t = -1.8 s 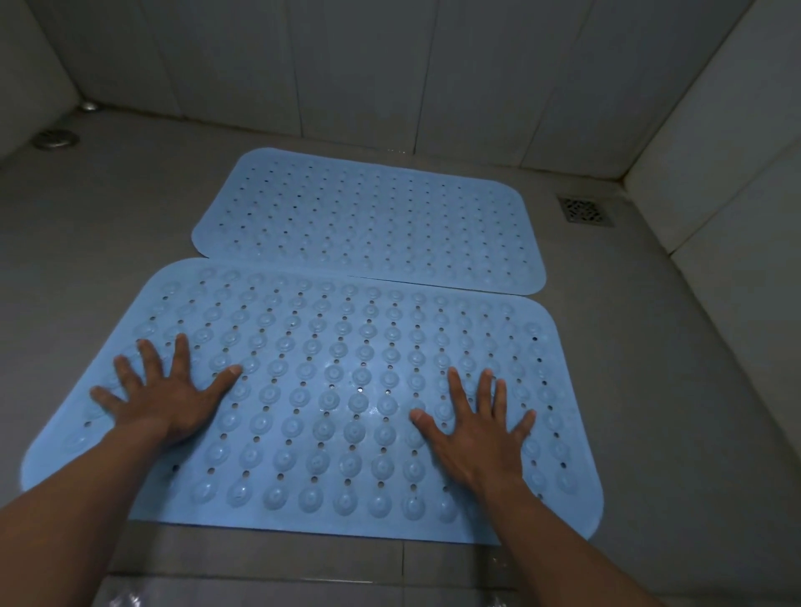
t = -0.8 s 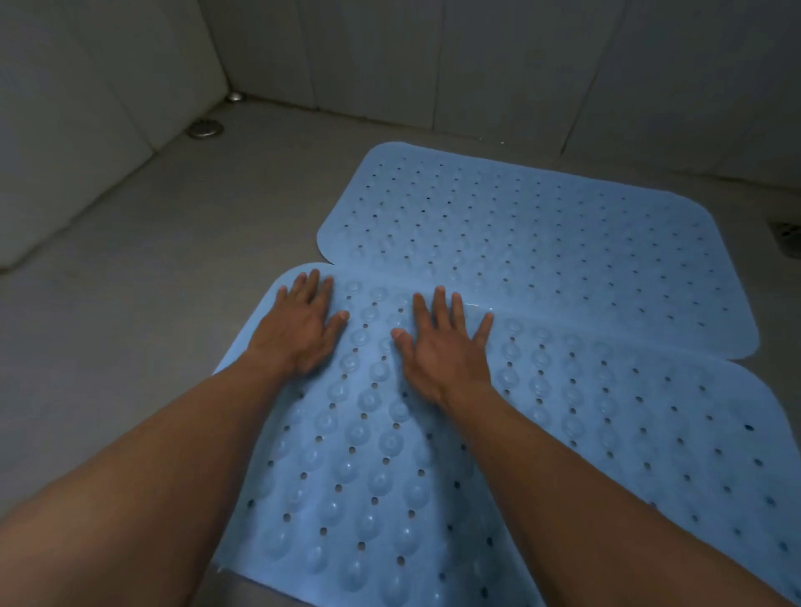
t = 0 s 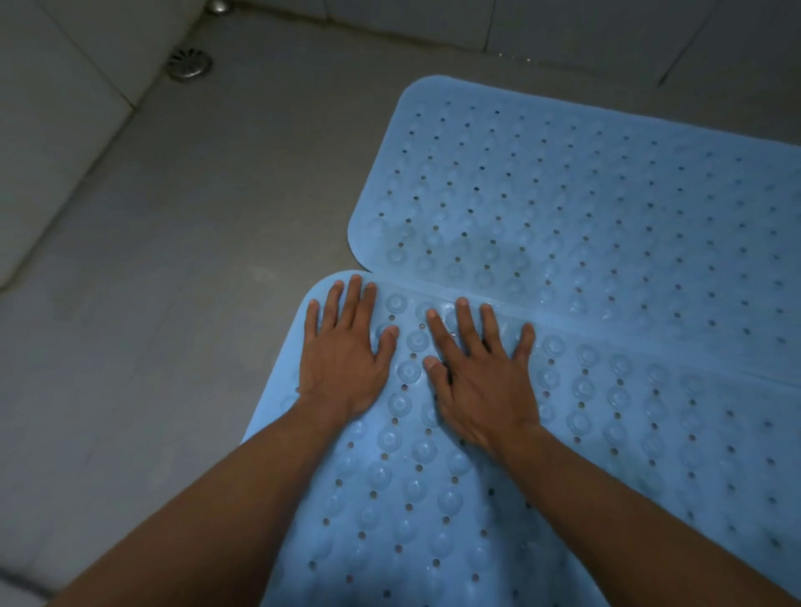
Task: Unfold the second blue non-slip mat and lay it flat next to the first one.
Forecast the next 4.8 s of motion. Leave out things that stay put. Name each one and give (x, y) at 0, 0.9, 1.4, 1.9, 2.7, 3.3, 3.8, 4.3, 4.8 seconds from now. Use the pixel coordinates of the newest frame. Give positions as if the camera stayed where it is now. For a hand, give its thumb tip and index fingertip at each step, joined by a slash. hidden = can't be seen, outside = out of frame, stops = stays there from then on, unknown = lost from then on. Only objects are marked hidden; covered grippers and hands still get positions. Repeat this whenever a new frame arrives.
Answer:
left hand: (388, 326)/(366, 284) (427, 335)/(403, 277) (701, 439)/(683, 375) (717, 447)/(671, 368) (657, 471)/(638, 391) (377, 480)/(364, 416) (376, 473)/(351, 406) (381, 473)/(358, 403) (608, 566)/(577, 477)
right hand: (434, 356)/(437, 308) (558, 381)/(580, 324) (760, 462)/(778, 410) (744, 458)/(780, 407) (729, 447)/(761, 396) (398, 536)/(412, 467) (407, 527)/(412, 463) (424, 524)/(418, 463) outside/(761, 559)

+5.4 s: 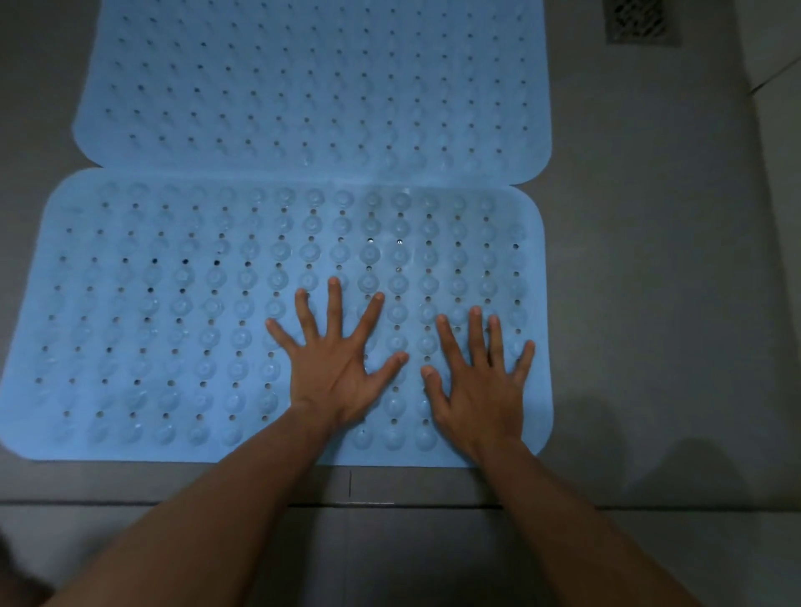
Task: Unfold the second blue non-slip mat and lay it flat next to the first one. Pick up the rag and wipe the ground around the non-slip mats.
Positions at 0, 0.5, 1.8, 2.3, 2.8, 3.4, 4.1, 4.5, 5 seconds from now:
left hand: (401, 349)/(372, 291) (393, 342)/(362, 288) (392, 260)/(372, 188) unknown
right hand: (432, 368)/(451, 317) (432, 368)/(432, 324) (466, 302)/(478, 231) unknown

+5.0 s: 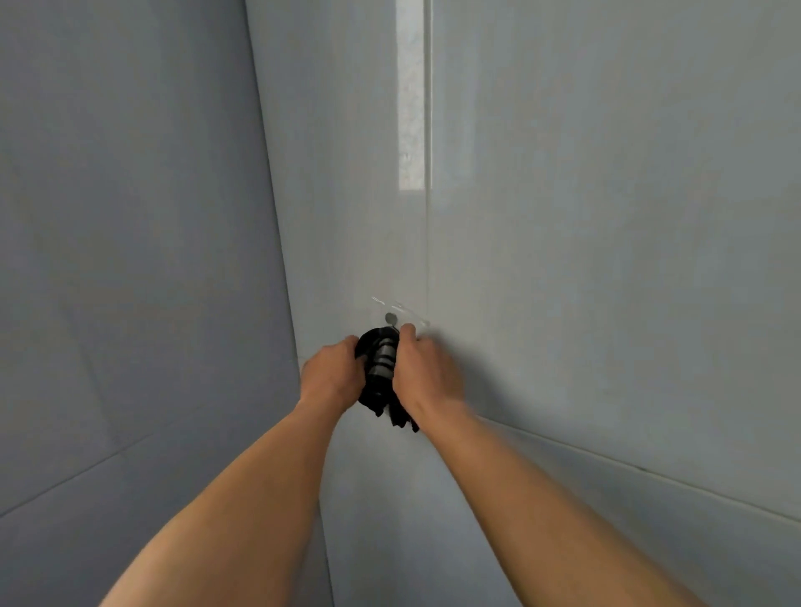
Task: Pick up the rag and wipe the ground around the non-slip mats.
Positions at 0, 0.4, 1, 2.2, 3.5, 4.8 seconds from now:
black and grey plaid rag: (382, 369) (369, 358) (193, 458) outside outside outside
left hand: (359, 353)/(355, 355) (310, 331)/(320, 331) (16, 544)/(21, 559) unknown
right hand: (408, 360)/(408, 341) (411, 331)/(409, 335) (212, 451)/(241, 455) outside outside outside

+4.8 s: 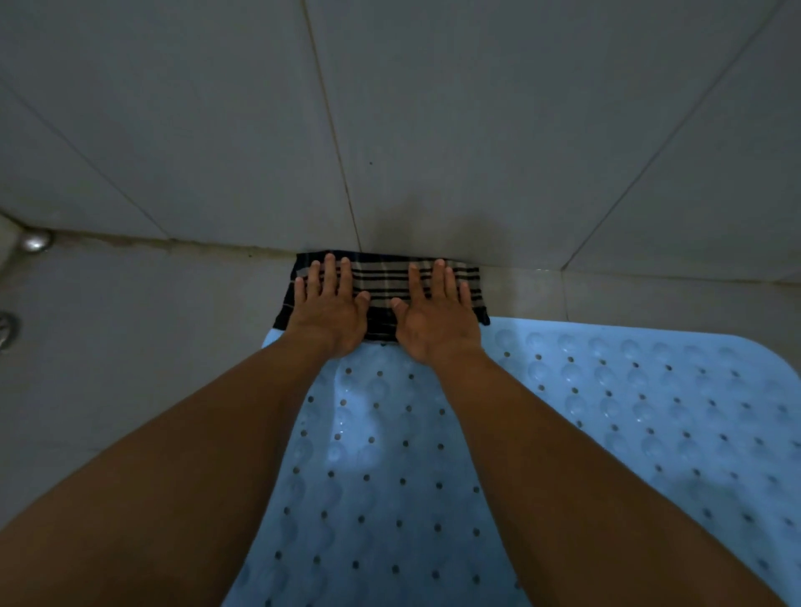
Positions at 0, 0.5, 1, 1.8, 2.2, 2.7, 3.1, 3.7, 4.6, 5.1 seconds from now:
black and grey plaid rag: (382, 294) (410, 295) (419, 297) (528, 305) (564, 309) (599, 309) (657, 315) (710, 317) outside outside
left hand: (361, 291)/(341, 257) (393, 293)/(369, 258) (404, 292)/(378, 258) (517, 300)/(484, 264) (552, 302)/(515, 267) (598, 309)/(552, 271) (660, 317)/(610, 277) (715, 324)/(662, 281) outside/(784, 302) outside
right hand: (399, 297)/(417, 262) (428, 301)/(449, 265) (436, 296)/(462, 264) (561, 306)/(574, 273) (606, 318)/(606, 282) (639, 310)/(648, 280) (696, 315)/(703, 283) (754, 326)/(761, 291) outside outside

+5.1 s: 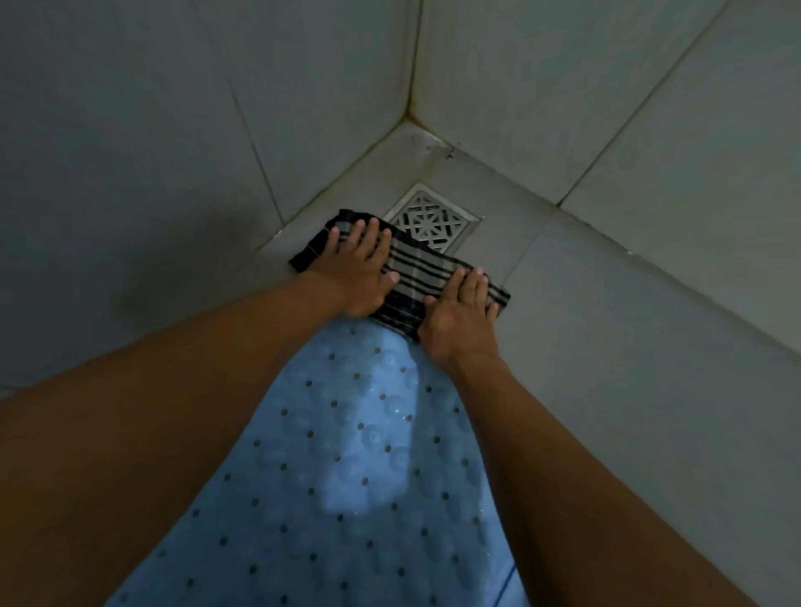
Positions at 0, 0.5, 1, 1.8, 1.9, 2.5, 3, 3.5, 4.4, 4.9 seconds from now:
black and grey plaid rag: (407, 277) (487, 303) (490, 297) (500, 268) (499, 265) (500, 269) (534, 299) (579, 323) (598, 352) (630, 385)
left hand: (394, 270)/(384, 228) (482, 302)/(468, 257) (479, 296)/(467, 253) (501, 274)/(457, 250) (496, 270)/(452, 247) (500, 273)/(456, 251) (544, 303)/(494, 288) (589, 326)/(539, 320) (623, 355)/(570, 353) (655, 388)/(601, 395)
right hand: (433, 299)/(465, 269) (517, 330)/(546, 293) (514, 302)/(547, 279) (522, 253)/(514, 216) (522, 250)/(509, 215) (518, 252)/(507, 217) (547, 279)/(522, 245) (587, 299)/(558, 270) (607, 322)/(576, 295) (640, 358)/(605, 332)

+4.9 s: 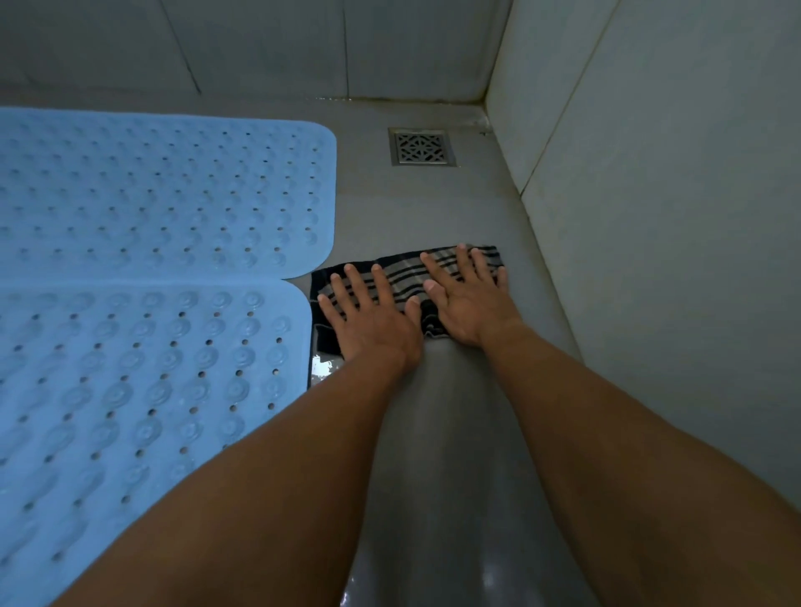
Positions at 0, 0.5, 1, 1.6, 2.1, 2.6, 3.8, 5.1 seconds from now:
black and grey plaid rag: (407, 292) (419, 360) (438, 454) (443, 551) (446, 570) outside outside outside
left hand: (413, 294)/(372, 262) (424, 361)/(380, 320) (442, 462)/(393, 405) (443, 568)/(390, 491) outside/(411, 528) outside outside outside
right hand: (431, 280)/(428, 250) (447, 350)/(445, 310) (469, 445)/(471, 392) (470, 562)/(483, 479) outside/(491, 519) outside/(484, 590) outside outside

